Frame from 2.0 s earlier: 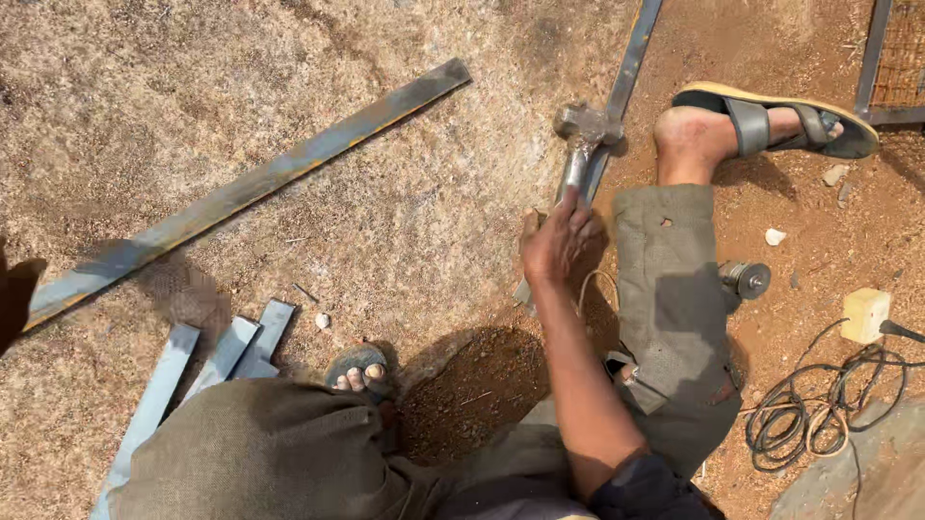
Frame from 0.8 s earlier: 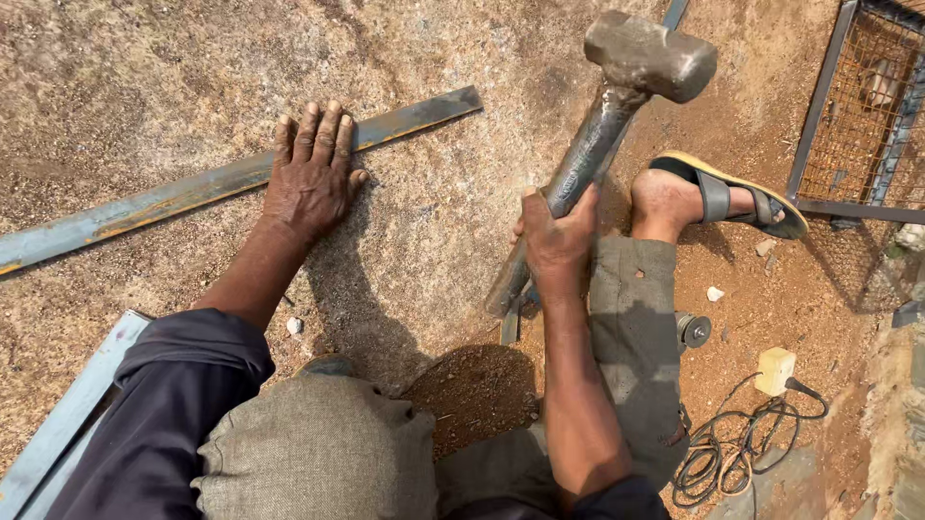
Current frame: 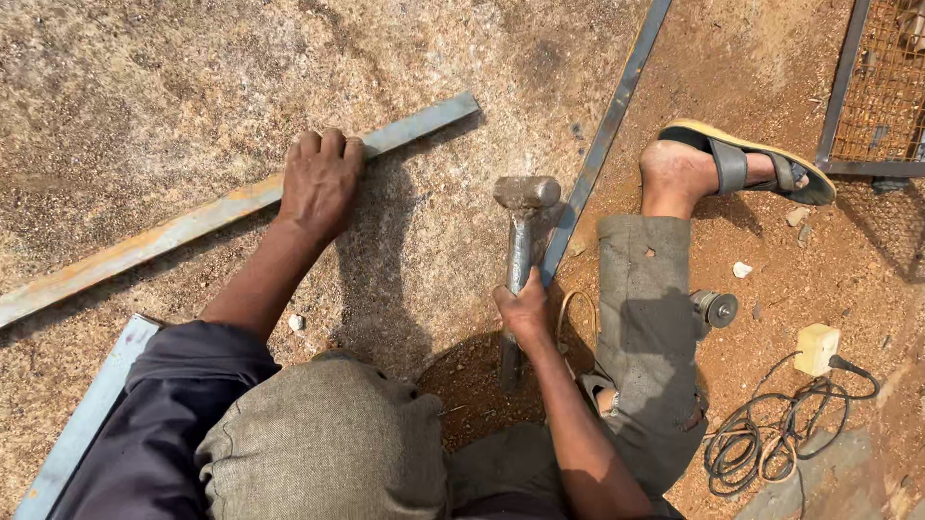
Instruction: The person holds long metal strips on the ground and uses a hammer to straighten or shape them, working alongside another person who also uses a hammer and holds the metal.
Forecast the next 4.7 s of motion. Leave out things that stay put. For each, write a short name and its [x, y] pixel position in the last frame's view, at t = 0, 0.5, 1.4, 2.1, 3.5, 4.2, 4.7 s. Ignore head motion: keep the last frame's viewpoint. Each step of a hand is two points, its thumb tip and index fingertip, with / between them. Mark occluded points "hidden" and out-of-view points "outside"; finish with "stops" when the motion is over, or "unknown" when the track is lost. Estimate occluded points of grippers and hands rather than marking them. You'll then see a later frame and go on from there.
steel sledge hammer with metal handle: [520, 253] [584, 250] [513, 278] [646, 245] [541, 263] stops
long flat metal strip with yellow rust marks: [231, 207] [236, 218] [249, 230] [249, 247] [220, 264] [479, 115] [716, 89]
left hand: [356, 165]/[352, 154] [367, 151]/[341, 99] [370, 180]/[358, 158] [382, 193]/[361, 141] [183, 294]/[158, 266] [460, 101]/[431, 84] [590, 106]/[592, 132]
right hand: [500, 295]/[520, 276] [503, 265]/[511, 263] [492, 301]/[509, 296] [539, 249]/[562, 238] [433, 174]/[419, 161] [486, 326]/[489, 280] outside/[719, 388]

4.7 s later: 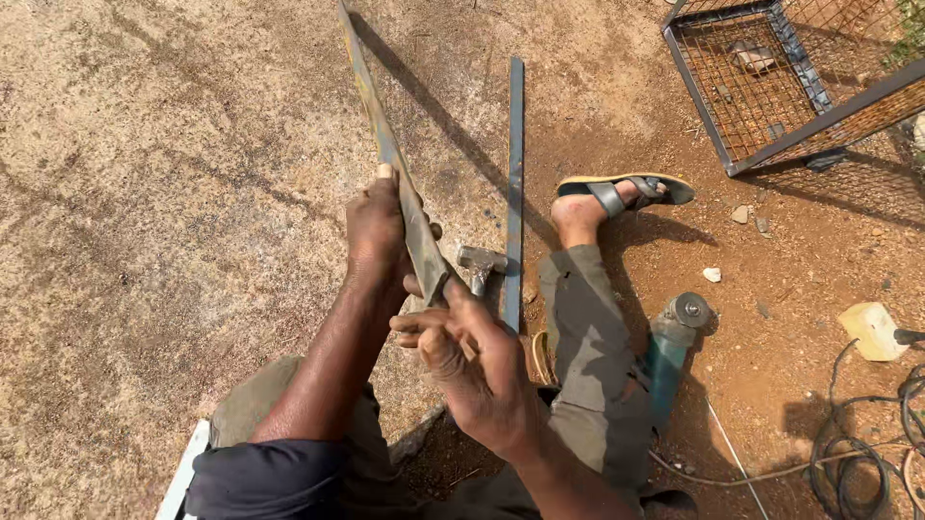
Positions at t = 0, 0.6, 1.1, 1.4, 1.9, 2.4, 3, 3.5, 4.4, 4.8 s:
steel sledge hammer with metal handle: [476, 282] [476, 282] [476, 282] [462, 285] [470, 281] [439, 318] [479, 321] [443, 306] [451, 313] [456, 313]
long flat metal strip with yellow rust marks: [384, 144] [385, 145] [390, 181] [395, 215] [398, 222] [392, 220] [386, 217] [369, 206] [456, 139] [454, 103]
left hand: [389, 179]/[408, 191] [384, 169]/[411, 186] [388, 188]/[395, 198] [394, 217]/[390, 225] [402, 226]/[376, 202] unknown
right hand: [458, 324]/[428, 273] [439, 286]/[430, 254] [421, 286]/[417, 281] [445, 322]/[466, 297] [457, 289]/[460, 292] [446, 328]/[466, 312] [460, 352]/[476, 340] [436, 336]/[454, 321] [439, 337]/[450, 324] [444, 339]/[455, 322]

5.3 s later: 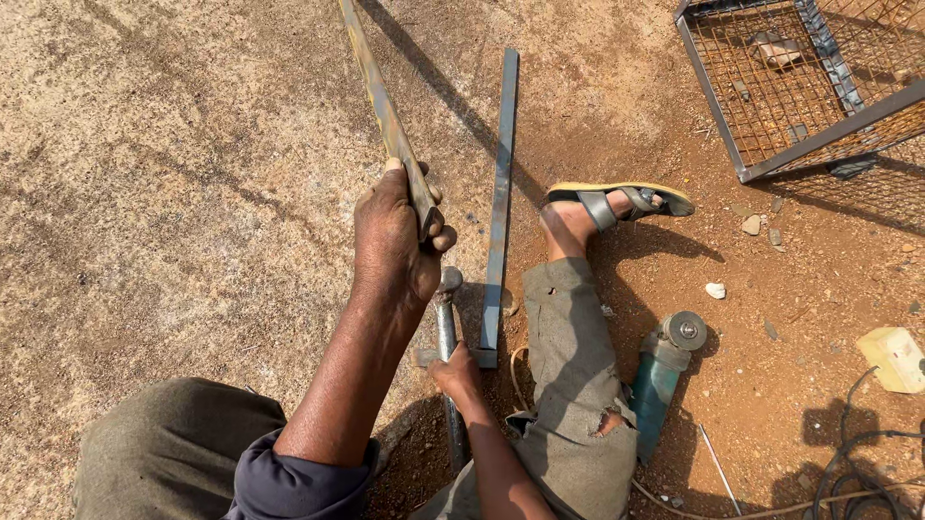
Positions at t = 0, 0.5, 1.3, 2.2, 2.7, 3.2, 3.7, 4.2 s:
steel sledge hammer with metal handle: [448, 335] [453, 340] [457, 339] [460, 345] [447, 301] [408, 286] [467, 296] [434, 171]
long flat metal strip with yellow rust marks: [380, 101] [382, 87] [356, 74] [391, 184] [384, 235] [403, 223] [404, 246] [408, 236]
left hand: [387, 162]/[422, 173] [380, 147]/[416, 160] [345, 155]/[398, 163] [426, 264]/[425, 279] [391, 298]/[390, 303] [411, 303]/[407, 309] [415, 334]/[407, 336] [417, 343]/[414, 342]
right hand: [433, 366]/[464, 341] [435, 367]/[469, 342] [441, 366]/[469, 343] [436, 348]/[473, 348] [434, 339]/[451, 349] [410, 311]/[429, 301] [400, 285]/[435, 260] [389, 256]/[423, 241]

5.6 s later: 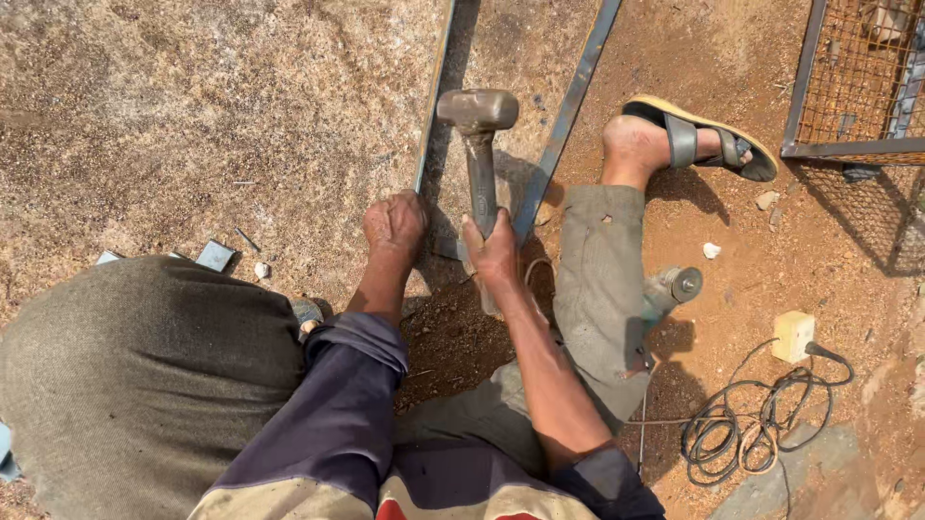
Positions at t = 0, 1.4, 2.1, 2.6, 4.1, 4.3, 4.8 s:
steel sledge hammer with metal handle: [481, 181] [456, 215] [449, 217] [453, 279] [454, 212] stops
long flat metal strip with yellow rust marks: [434, 94] outside outside outside outside outside outside
left hand: [405, 220]/[399, 217] outside/[641, 80] outside/[729, 21] outside/[704, 45] outside outside outside/[678, 13]
right hand: [465, 219]/[486, 209] [438, 230]/[459, 221] [428, 226]/[459, 214] [424, 225]/[452, 198] [433, 223]/[471, 212] stops

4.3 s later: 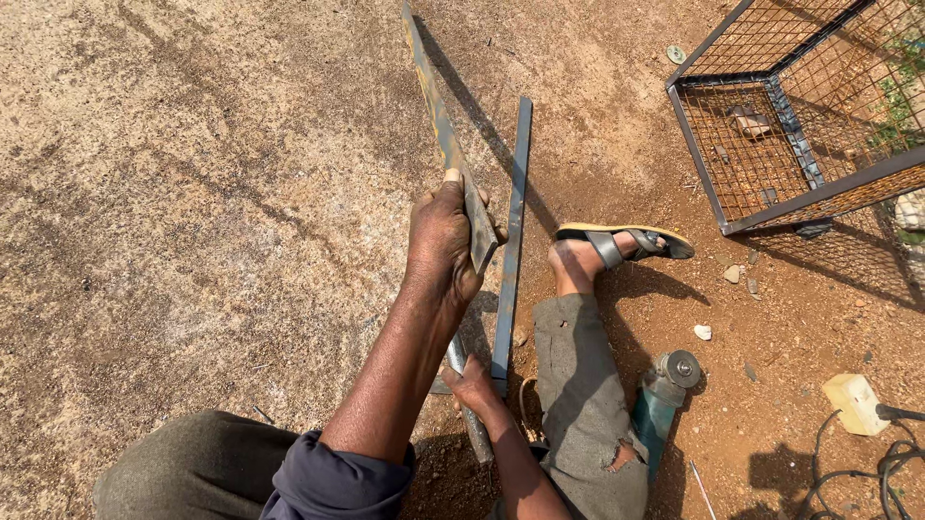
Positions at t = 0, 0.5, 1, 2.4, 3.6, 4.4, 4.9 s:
steel sledge hammer with metal handle: [458, 358] [459, 361] [458, 364] [489, 248] [467, 337] [456, 335] [454, 335]
long flat metal strip with yellow rust marks: [441, 123] [440, 134] [416, 196] [360, 257] [369, 221] [427, 165] [438, 167]
left hand: [449, 171]/[472, 187] [445, 185]/[467, 197] [424, 267]/[447, 278] [371, 314]/[335, 300] [377, 301]/[355, 312] [425, 221]/[451, 236] [442, 213]/[465, 239]
right hand: [443, 371]/[474, 358] [441, 374]/[474, 358] [445, 367]/[453, 363] [428, 310]/[446, 300] [445, 352]/[450, 358] [442, 346]/[443, 351] [438, 354]/[447, 358]

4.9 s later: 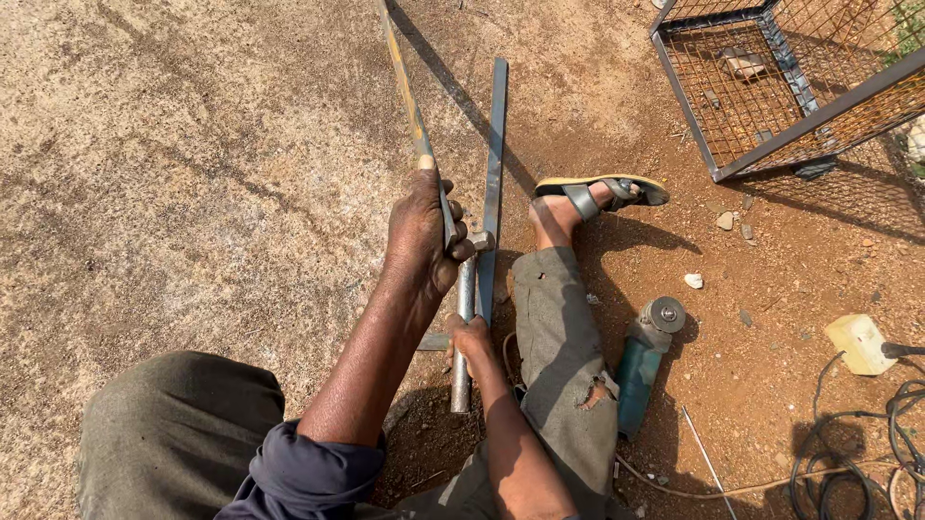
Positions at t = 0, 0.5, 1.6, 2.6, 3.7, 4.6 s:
steel sledge hammer with metal handle: [465, 300] hidden [454, 315] [509, 221] [468, 229] [425, 251]
long flat metal strip with yellow rust marks: [413, 116] [401, 164] [391, 168] [390, 234] [417, 231] [420, 223]
left hand: [420, 161]/[449, 189] [394, 229]/[470, 236] [377, 237]/[445, 263] [391, 309]/[394, 318] [413, 329]/[410, 337] [413, 329]/[414, 328]
right hand: [450, 319]/[461, 324] [479, 288]/[465, 285] [475, 261]/[461, 257] [442, 238]/[470, 228] [450, 284]/[463, 279] [428, 285]/[446, 278]

